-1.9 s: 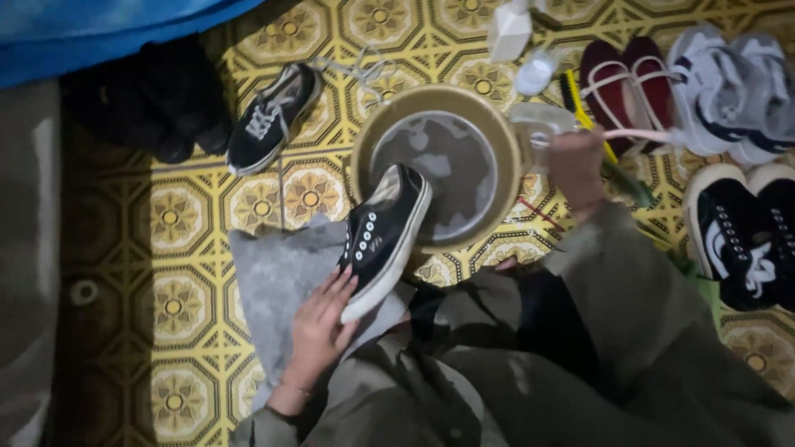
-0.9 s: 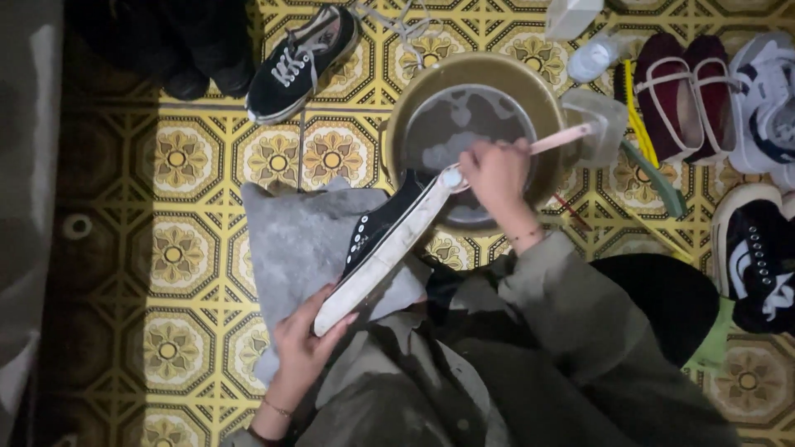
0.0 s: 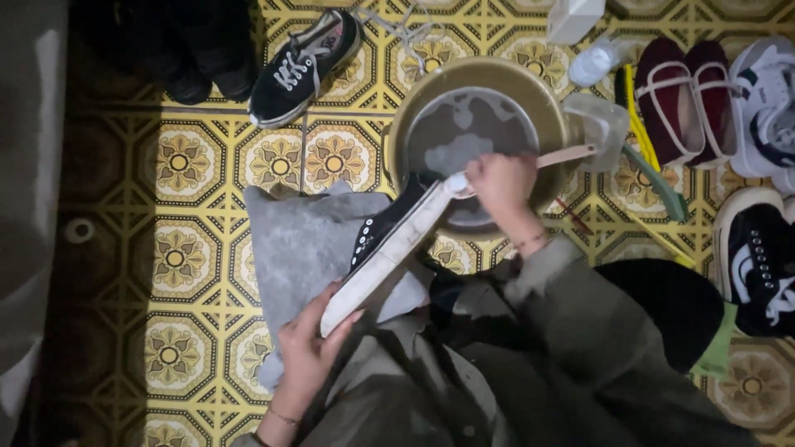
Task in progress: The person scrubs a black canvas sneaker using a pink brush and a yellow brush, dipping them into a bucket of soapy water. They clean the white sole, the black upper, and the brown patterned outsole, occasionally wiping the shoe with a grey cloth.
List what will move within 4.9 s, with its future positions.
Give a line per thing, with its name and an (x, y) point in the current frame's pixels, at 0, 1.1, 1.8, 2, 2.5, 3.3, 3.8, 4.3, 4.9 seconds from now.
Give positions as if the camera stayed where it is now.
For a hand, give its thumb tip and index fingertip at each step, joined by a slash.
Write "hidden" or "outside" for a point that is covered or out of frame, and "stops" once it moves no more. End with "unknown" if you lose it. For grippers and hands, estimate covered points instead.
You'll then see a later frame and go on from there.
pink long-handled brush: (527, 165) (499, 168) (503, 159) (508, 149) (493, 153) (479, 164) (507, 164) (518, 171) (527, 157)
left hand: (356, 319)/(335, 284) (362, 321)/(342, 286) (362, 320)/(343, 286) (360, 318)/(341, 285) (365, 317)/(343, 284) (363, 324)/(344, 287) (361, 324)/(340, 291) (358, 336)/(338, 307) (359, 331)/(340, 303)
right hand: (478, 157)/(483, 179) (448, 174)/(452, 190) (450, 165)/(460, 186) (463, 161)/(465, 176) (446, 172)/(452, 186) (436, 183)/(441, 201) (457, 173)/(465, 181) (472, 167)/(476, 187) (483, 156)/(485, 173)

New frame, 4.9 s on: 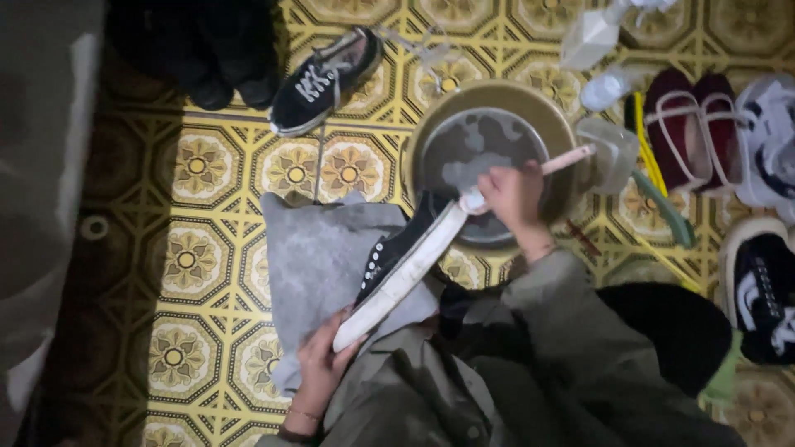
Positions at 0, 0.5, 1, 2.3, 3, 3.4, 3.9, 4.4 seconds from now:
pink long-handled brush: (532, 173) (501, 173) (497, 176) (489, 180) (504, 140) (495, 161) (526, 177) (493, 215)
right hand: (489, 171)/(490, 187) (454, 192)/(463, 205) (448, 198)/(454, 209) (432, 215)/(446, 193) (454, 170)/(472, 180) (444, 201)/(440, 206) (472, 182)/(473, 188) (437, 227)/(442, 238)

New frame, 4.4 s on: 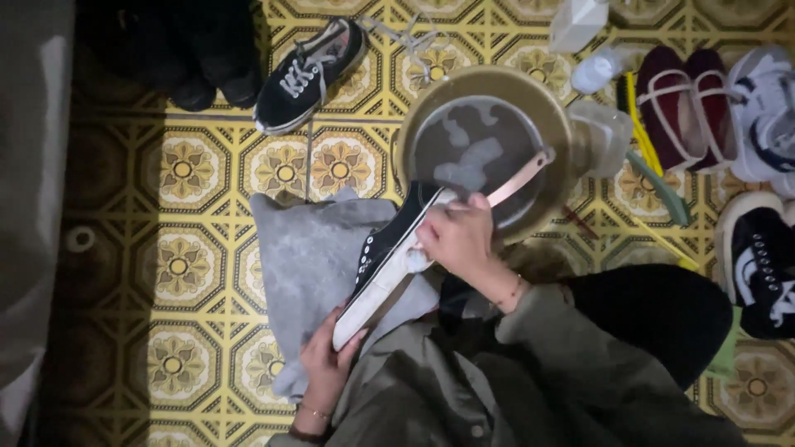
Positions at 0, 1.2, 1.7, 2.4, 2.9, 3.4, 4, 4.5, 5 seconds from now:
black canvas sneaker without laces: (389, 262) (399, 255) (398, 262) (402, 260) (404, 262) (409, 261) (416, 268) (413, 267) (411, 260)
pink long-handled brush: (484, 204) (504, 199) (513, 189) (504, 206) (495, 201) (493, 221) (510, 208) (507, 211) (505, 223)
left hand: (365, 333)/(342, 307) (374, 330)/(355, 297) (372, 330)/(352, 303) (374, 334)/(358, 297) (380, 336)/(367, 302) (379, 336)/(368, 300) (378, 333)/(387, 307) (377, 336)/(382, 305) (380, 336)/(369, 297)
right hand: (429, 219)/(435, 229) (448, 211)/(452, 216) (463, 192)/(467, 206) (456, 214)/(449, 218) (444, 222)/(439, 216) (439, 233)/(445, 246) (447, 227)/(463, 250) (452, 231)/(451, 239) (449, 232)/(448, 235)

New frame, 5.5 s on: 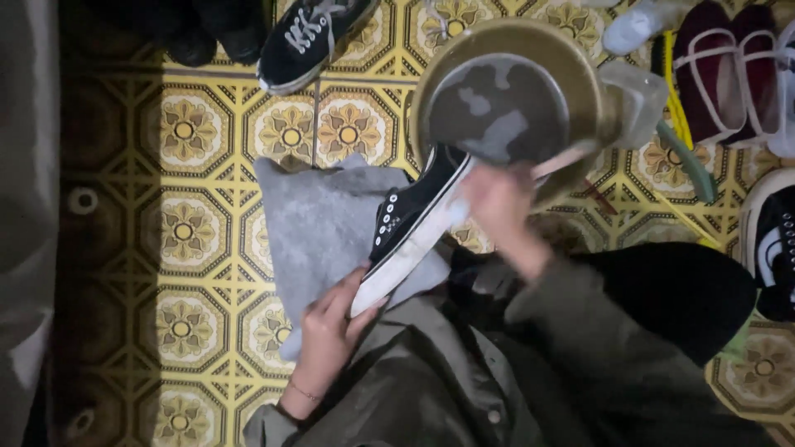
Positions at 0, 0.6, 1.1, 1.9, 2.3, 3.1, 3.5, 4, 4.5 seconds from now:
black canvas sneaker without laces: (412, 226) (398, 235) (411, 229) (402, 226) (398, 224) (411, 226) (416, 227) stops
pink long-handled brush: (525, 175) (494, 162) (550, 124) (510, 173) (536, 142) (542, 159) (517, 192) (514, 191) (511, 198)
left hand: (379, 304)/(361, 265) (373, 302)/(356, 273) (370, 301)/(357, 269) (370, 299)/(350, 270) (368, 301)/(349, 272) (387, 298)/(366, 269) (398, 300)/(385, 266) (399, 296)/(374, 257) (408, 295)/(394, 262)
right hand: (473, 176)/(470, 185) (437, 183)/(444, 197) (493, 118)/(502, 140) (451, 183)/(454, 199) (479, 154)/(484, 165) (483, 156)/(489, 178) (446, 213)/(455, 226) (446, 215)/(458, 228) (428, 231)/(448, 233)

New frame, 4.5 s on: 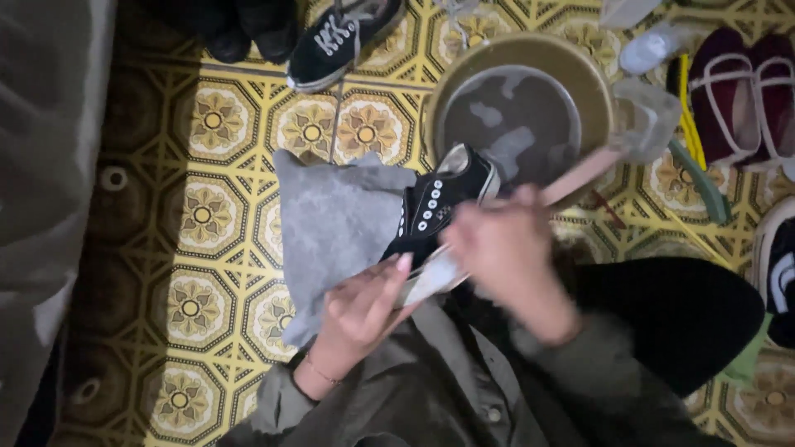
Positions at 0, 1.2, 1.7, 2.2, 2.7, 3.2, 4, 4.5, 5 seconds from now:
pink long-handled brush: (532, 204) (550, 182) (510, 212) (547, 202) (529, 213) (521, 217) (553, 205) (524, 219) (560, 210)
left hand: (422, 288)/(412, 253) (414, 300)/(424, 270) (426, 302)/(438, 279) (424, 310)/(428, 283) (417, 297)/(429, 286) (417, 297)/(415, 285) (420, 307)/(416, 291) (418, 304)/(420, 283) (417, 306)/(412, 286)
right hand: (446, 229)/(465, 234) (480, 208)/(498, 214) (440, 252)/(456, 253) (480, 218)/(493, 224) (457, 243)/(472, 252) (461, 243)/(477, 253) (490, 214)/(503, 235) (460, 243)/(474, 258) (493, 214)/(500, 232)

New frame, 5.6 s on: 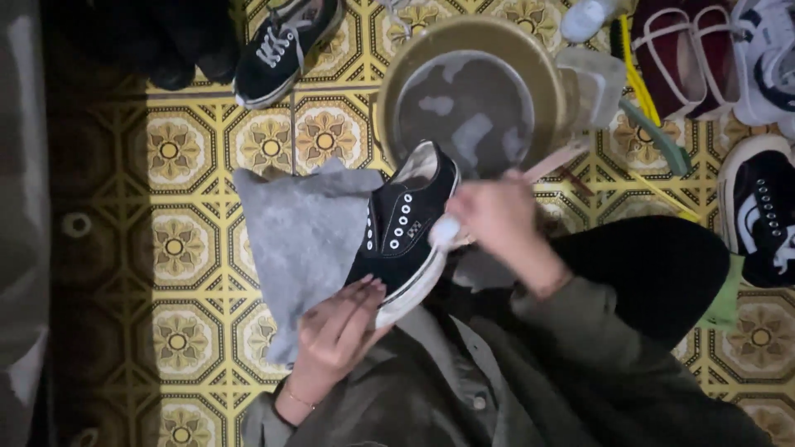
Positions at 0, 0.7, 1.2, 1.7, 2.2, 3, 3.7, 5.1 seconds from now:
black canvas sneaker without laces: (405, 231) (398, 237) (390, 241) (400, 237) (400, 237) (400, 237) (400, 237) (387, 248)
pink long-handled brush: (517, 184) (514, 175) (495, 200) (728, 231) (721, 237) (719, 240) (714, 238) (734, 236)
black canvas sneaker with white laces: (288, 48) (288, 48) (288, 48) (277, 28) (290, 45) (288, 92) stops
loose white shoelace: (397, 11) (397, 11) (397, 11) (397, 11) (397, 11) outside outside (249, 185)
left hand: (392, 314)/(379, 285) (375, 311)/(372, 294) (313, 248)/(304, 216) (309, 42)/(308, 11) (281, 53)/(283, 44) (403, 44)/outside outside (401, 292)/(400, 262)
right hand: (455, 196)/(467, 214) (464, 184)/(472, 198) (447, 215)/(439, 191) (768, 203)/(746, 194) (756, 212)/(740, 217) (752, 215)/(744, 210) (749, 207)/(742, 212) (718, 196)/(718, 202)

